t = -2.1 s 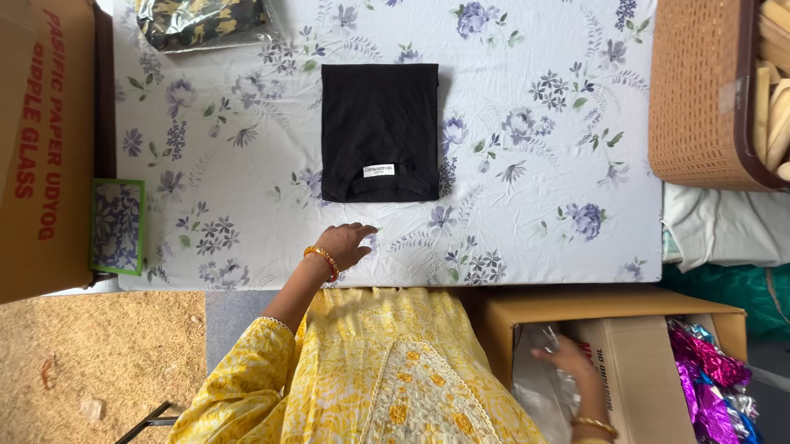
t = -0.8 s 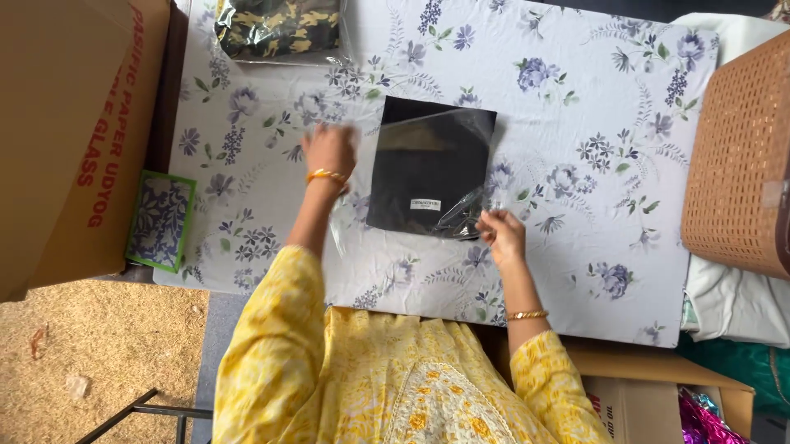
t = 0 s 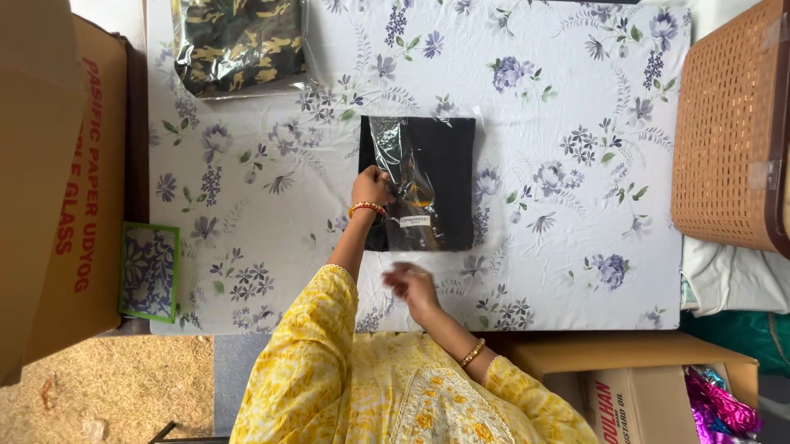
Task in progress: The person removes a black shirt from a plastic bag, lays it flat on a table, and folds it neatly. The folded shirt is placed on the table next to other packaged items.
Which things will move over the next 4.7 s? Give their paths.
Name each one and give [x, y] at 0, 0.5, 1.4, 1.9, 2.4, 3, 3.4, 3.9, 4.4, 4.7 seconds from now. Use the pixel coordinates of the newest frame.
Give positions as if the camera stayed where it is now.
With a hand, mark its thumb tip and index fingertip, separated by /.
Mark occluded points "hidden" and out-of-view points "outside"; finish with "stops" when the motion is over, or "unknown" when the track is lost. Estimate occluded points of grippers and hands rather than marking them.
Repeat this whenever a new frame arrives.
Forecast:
folded black shirt with white label: [417, 183] [417, 183] [417, 183] [435, 179] [464, 194] [449, 187] [438, 194] [475, 183] [517, 209] [505, 181]
clear plastic bag: [417, 184] [420, 191] [394, 193] [340, 197] [365, 215] [343, 208] [343, 208] [343, 208] [341, 194] [386, 158]
left hand: [386, 174]/[387, 179] [380, 189]/[378, 192] [339, 202]/[336, 169] [303, 211]/[300, 184] [389, 237]/[388, 213] [397, 250]/[409, 229] [405, 253]/[416, 230] [371, 239]/[373, 223] [358, 251]/[368, 231] [434, 201]/[429, 183]
right hand: [404, 267]/[402, 262] [424, 229]/[437, 194] [472, 206]/[485, 193] [470, 211]/[474, 202] [504, 201]/[510, 205] [446, 222]/[448, 200] [419, 244]/[424, 211] [491, 220]/[500, 189] [531, 258]/[539, 222] [528, 243]/[536, 208]

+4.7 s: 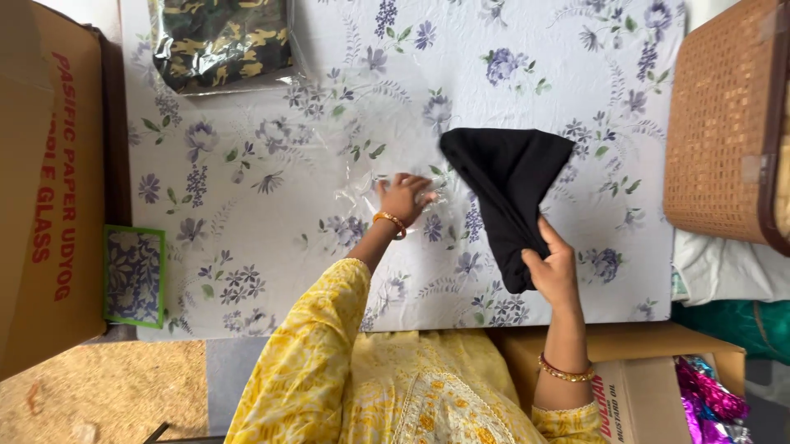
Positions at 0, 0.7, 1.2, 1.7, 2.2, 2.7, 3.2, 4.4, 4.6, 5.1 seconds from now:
folded black shirt with white label: [510, 195] [432, 256] [450, 231] [448, 222] [439, 214] [433, 204] [428, 216] [425, 211] stops
clear plastic bag: [383, 154] [393, 141] [383, 135] [409, 123] [434, 153] [425, 174] [422, 183] [421, 174] stops
left hand: [431, 200]/[427, 180] [415, 189]/[413, 188] [389, 207]/[417, 191] [395, 199]/[414, 185] [440, 239]/[461, 229] [434, 240]/[427, 204] [428, 294]/[427, 277] [425, 227]/[419, 197] [434, 225]/[422, 203] [429, 226]/[421, 205]
right hand: [527, 247]/[537, 212] [479, 290]/[456, 264] [478, 265]/[481, 232] [468, 258]/[472, 226] [446, 255]/[451, 229] [439, 241]/[452, 216] [464, 250]/[478, 242] [428, 187]/[454, 161] [434, 190]/[452, 168] [430, 177]/[455, 145]

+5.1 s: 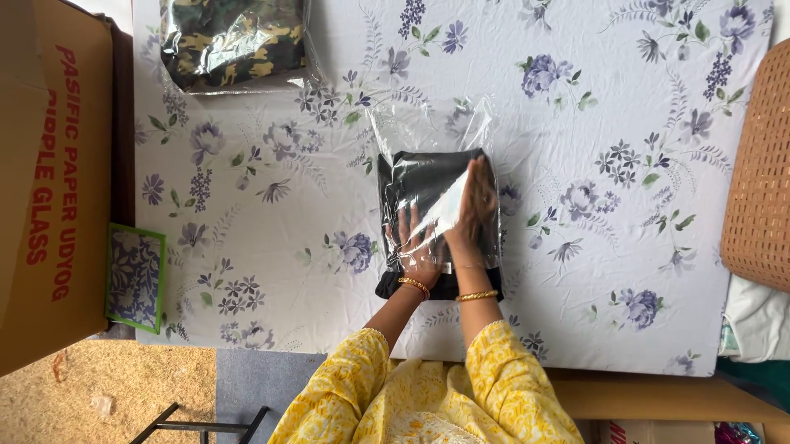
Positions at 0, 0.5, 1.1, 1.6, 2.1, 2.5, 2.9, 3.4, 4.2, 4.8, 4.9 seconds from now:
folded black shirt with white label: [438, 223] [435, 225] [440, 225] [444, 215] [441, 204] [447, 213] [444, 218] [445, 204] [434, 177] stops
left hand: [442, 242]/[435, 219] [441, 245]/[434, 211] [443, 221]/[439, 191] [447, 246]/[433, 209] [429, 284]/[424, 252] [399, 278]/[380, 262] [402, 286]/[398, 262] [403, 273]/[410, 279] [411, 273]/[413, 275] stops
right hand: [447, 193]/[478, 162] [448, 183]/[476, 159] [443, 204]/[464, 175] [439, 208]/[453, 177] [436, 257]/[448, 225] [406, 294]/[406, 265] [426, 291]/[417, 269] [437, 254]/[408, 235] [447, 226]/[453, 195] [424, 247]/[426, 225] [423, 235]/[427, 214]

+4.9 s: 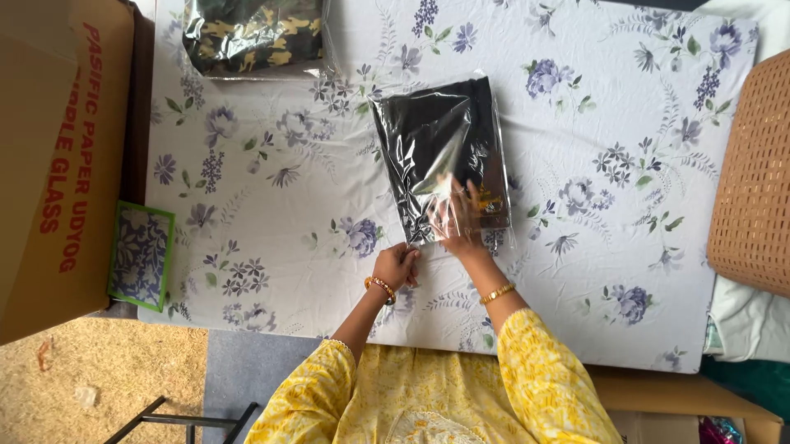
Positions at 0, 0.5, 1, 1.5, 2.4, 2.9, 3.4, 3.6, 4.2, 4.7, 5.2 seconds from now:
left hand: [417, 253]/[417, 258] [416, 252]/[418, 255] [415, 251]/[417, 256] [411, 251]/[411, 256] [449, 147]/[441, 109] [446, 147]/[439, 108] [357, 272]/[375, 265] [395, 240]/[389, 236] [375, 228]/[370, 229] [395, 242]/[382, 221] [391, 243]/[387, 239]
right hand: [428, 213]/[433, 192] [436, 212]/[451, 179] [427, 226]/[433, 191] [426, 237]/[426, 202] [440, 147]/[452, 110] [440, 142]/[446, 105] [532, 275]/[527, 255] [523, 241]/[530, 231] [514, 234]/[517, 228] [513, 236]/[519, 223] [502, 238]/[509, 225]

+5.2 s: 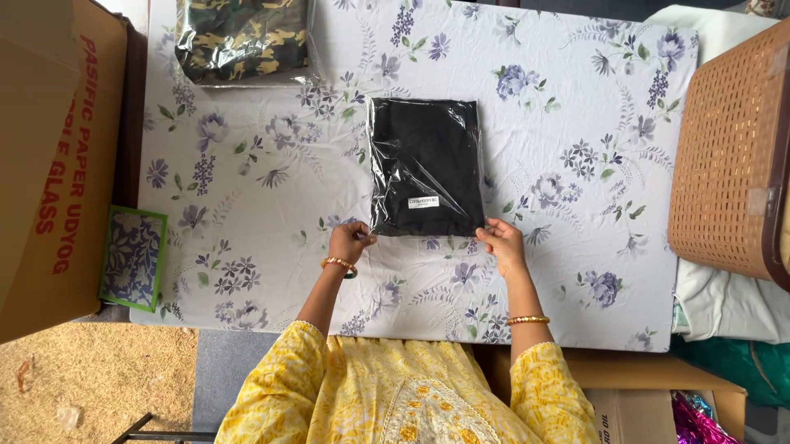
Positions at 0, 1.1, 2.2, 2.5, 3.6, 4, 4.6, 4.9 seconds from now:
folded black shirt with white label: [426, 166] [431, 170] [425, 169] [427, 177] [401, 53] [391, 36] [392, 40] [394, 46]
clear plastic bag: [426, 169] [431, 173] [425, 170] [427, 178] [401, 53] [392, 35] [393, 39] [394, 46]
left hand: [374, 241]/[370, 238] [358, 239]/[358, 227] [380, 232]/[378, 241] [406, 252]/[391, 254] [329, 93]/[314, 77] [295, 72]/[293, 21] [283, 82]/[302, 45] [305, 71]/[289, 31]
right hand: [476, 230]/[481, 220] [492, 223]/[496, 214] [471, 223]/[485, 206] [477, 236]/[507, 238] [451, 82]/[470, 63] [441, 54]/[454, 35] [439, 62]/[459, 45] [424, 62]/[460, 30]

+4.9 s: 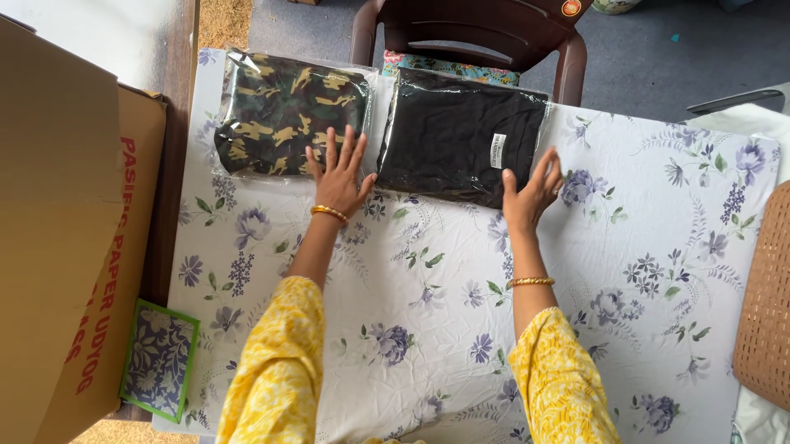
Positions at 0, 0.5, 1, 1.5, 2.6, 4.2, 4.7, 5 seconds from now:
left hand: [376, 178]/[364, 137] [374, 171]/[362, 134] [405, 320]/[395, 287] [432, 402]/[441, 393] unknown
right hand: [505, 172]/[553, 148] [475, 225]/[512, 198] [497, 334]/[502, 319] outside outside [421, 428]/[420, 403] outside/[440, 435] [522, 387]/[537, 372]

